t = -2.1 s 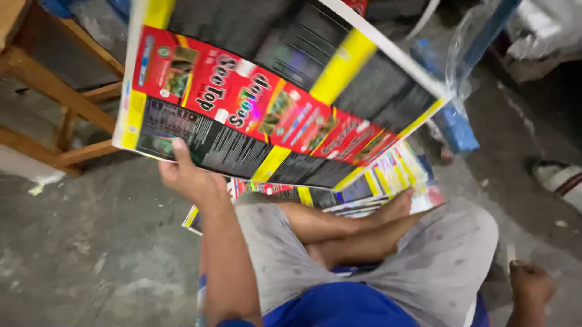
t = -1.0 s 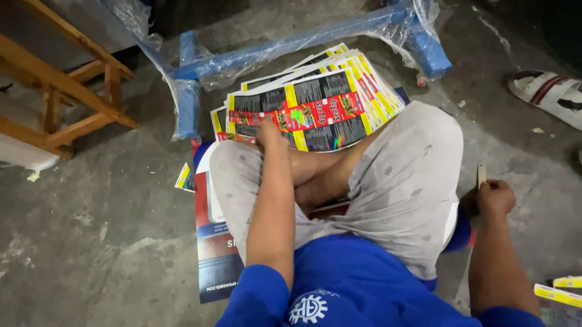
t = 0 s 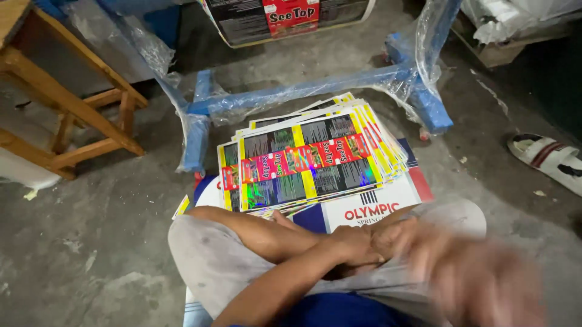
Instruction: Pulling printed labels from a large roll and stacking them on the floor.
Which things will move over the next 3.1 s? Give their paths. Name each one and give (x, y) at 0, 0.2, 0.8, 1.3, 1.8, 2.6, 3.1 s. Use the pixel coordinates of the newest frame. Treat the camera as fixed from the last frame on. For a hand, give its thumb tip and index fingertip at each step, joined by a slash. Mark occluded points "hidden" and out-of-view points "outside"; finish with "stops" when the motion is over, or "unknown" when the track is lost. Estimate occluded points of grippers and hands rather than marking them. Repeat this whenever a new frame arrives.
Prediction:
large roll of printed labels: (289, 18) (289, 18) outside outside outside outside outside
SeeTop label sheet: hidden hidden outside outside (277, 10) (296, 89) (303, 120)
left hand: (383, 261)/(370, 239) (373, 257)/(359, 244) (341, 207)/(336, 194) (259, 19)/(259, 11) (266, 127)/(273, 128) outside outside
right hand: (547, 133)/(529, 127) (376, 81)/(353, 76) outside (342, 12)/(340, 12) (383, 4)/outside (353, 59)/(351, 56) (381, 68)/(373, 60)

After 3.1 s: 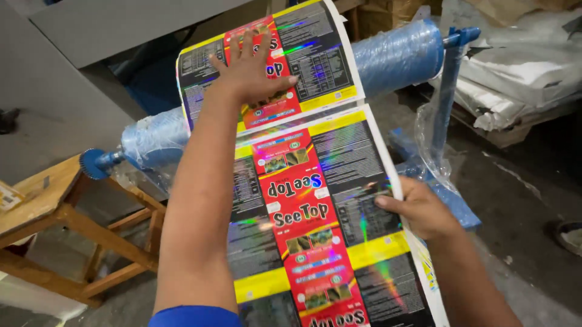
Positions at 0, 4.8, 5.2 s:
large roll of printed labels: (268, 77) (268, 95) (270, 96)
SeeTop label sheet: hidden (344, 264) (363, 287)
left hand: (296, 83)/(268, 32) (289, 33)/(276, 29) (307, 72)/(277, 38)
right hand: (381, 199)/(371, 190) (334, 224)/(325, 209) (392, 136)/(382, 114)

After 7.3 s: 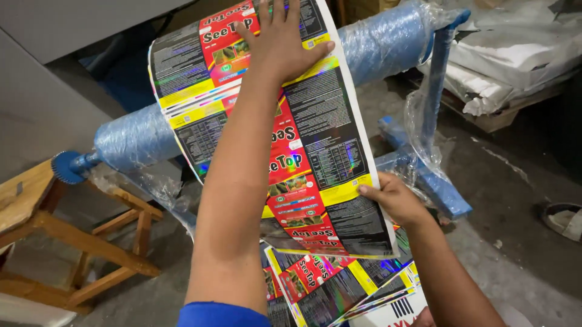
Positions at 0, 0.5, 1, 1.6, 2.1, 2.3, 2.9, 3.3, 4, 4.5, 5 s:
large roll of printed labels: (246, 73) (248, 72) (243, 91) (244, 86) (247, 79) (247, 84) (238, 59) (237, 56) (246, 61) (247, 63) (249, 78)
SeeTop label sheet: (293, 202) (291, 196) (324, 245) (329, 271) stops
SeeTop label sheet: hidden hidden hidden (234, 43) (239, 60) (239, 68) (272, 159) (280, 175) (296, 209) (292, 198) (325, 236)
left hand: (330, 47)/outside (327, 45)/outside (299, 29)/(282, 9) (231, 39)/(192, 5) (259, 99)/(214, 64) (262, 123)/(223, 90) (253, 24)/(231, 1) (269, 21)/(242, 11) (317, 45)/(283, 5) (330, 55)/outside (312, 42)/outside
right hand: (360, 189)/(352, 184) (356, 197)/(347, 192) (365, 214)/(359, 206) (315, 188)/(313, 179) (355, 100)/(347, 94) (348, 134)/(347, 134) (369, 217)/(359, 203) (340, 159)/(337, 157) (360, 195)/(354, 193) (353, 185)/(346, 185) (352, 208)/(354, 207)

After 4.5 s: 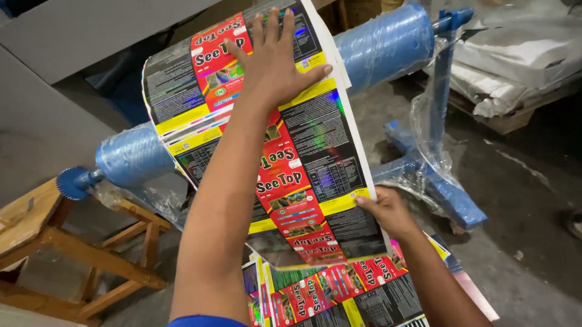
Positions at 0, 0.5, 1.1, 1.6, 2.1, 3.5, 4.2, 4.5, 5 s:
large roll of printed labels: (244, 82) (247, 97) (251, 94) hidden hidden (249, 68) (254, 93) (243, 93) (254, 94)
SeeTop label sheet: (296, 214) (331, 253) (345, 269) (345, 269) (345, 269) (345, 269) hidden hidden hidden
SeeTop label sheet: hidden hidden (234, 61) (206, 168) (254, 177) (295, 199) (334, 280) (328, 276) (328, 276)
SeeTop label sheet: hidden hidden hidden hidden hidden hidden (225, 32) (208, 43) (227, 67)
left hand: (329, 71)/(286, 12) (309, 59)/(279, 16) (240, 52)/(202, 28) unknown
right hand: (358, 200)/(351, 200) (359, 224)/(361, 223) (315, 175)/(313, 168) (271, 192)/(270, 192) (335, 191)/(329, 180) (367, 200)/(360, 200) (340, 232)/(339, 223) (322, 180)/(319, 169) (372, 144)/(362, 142)

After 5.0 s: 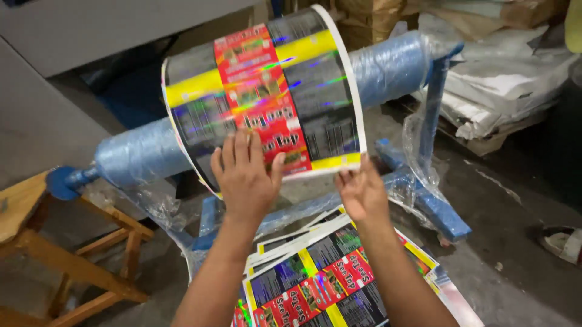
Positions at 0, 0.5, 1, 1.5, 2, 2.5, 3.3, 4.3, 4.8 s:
large roll of printed labels: (264, 104) (257, 80) (251, 79) (256, 77) (259, 81) (266, 111) (257, 101) (254, 80) (269, 75)
SeeTop label sheet: (255, 77) (277, 160) (292, 205) (305, 243) (295, 211) (329, 274) (335, 289) stops
SeeTop label sheet: hidden hidden hidden hidden hidden (266, 65) (247, 75) (295, 211) (311, 260)
left hand: (281, 151)/(248, 124) (259, 58)/(237, 38) (267, 47)/(246, 31) (292, 60)/(267, 63) (338, 73)/(300, 24) (283, 55)/(257, 36) (270, 126)/(230, 95) (263, 60)/(237, 39) (296, 69)/(258, 37)
right hand: (367, 156)/(358, 154) (395, 257)/(388, 250) (356, 199)/(349, 195) (385, 221)/(373, 214) (356, 207)/(350, 205) (348, 229)/(345, 223) (372, 136)/(356, 132) (349, 197)/(345, 195) (391, 230)/(378, 216)

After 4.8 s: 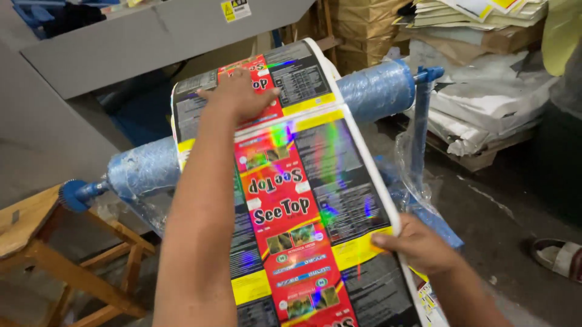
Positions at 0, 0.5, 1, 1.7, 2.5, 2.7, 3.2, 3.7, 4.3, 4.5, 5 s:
large roll of printed labels: (259, 100) (254, 116) (254, 124) (254, 122) (254, 106) (249, 101) (249, 98) (251, 106) (254, 129) (251, 125) (257, 127)
SeeTop label sheet: (300, 268) (291, 240) (329, 277) (313, 302) (313, 302) (313, 302) (313, 302) (313, 302) hidden hidden hidden
SeeTop label sheet: hidden hidden (250, 90) (233, 112) (286, 210) (287, 220) (293, 257) (293, 221) (319, 292) (307, 284) (297, 309)
SeeTop label sheet: hidden hidden hidden hidden hidden hidden hidden hidden (245, 90) (239, 84) (247, 108)
left hand: (283, 94)/(249, 67) (319, 115)/(288, 70) (270, 91)/(250, 67) (246, 127)/(209, 103) (260, 83)/(237, 66) (263, 87)/(232, 66) (277, 93)/(244, 74) (325, 97)/(290, 57) (236, 87)/(211, 74) (222, 86)/(194, 74) (245, 147)/(209, 121)
right hand: (375, 238)/(364, 225) (348, 235)/(343, 238) (347, 230)/(344, 224) (344, 143)/(333, 139) (351, 211)/(343, 200) (345, 209)/(340, 208) (373, 229)/(362, 226) (352, 218)/(345, 216) (326, 250)/(324, 244) (304, 250)/(304, 243) (346, 149)/(337, 144)

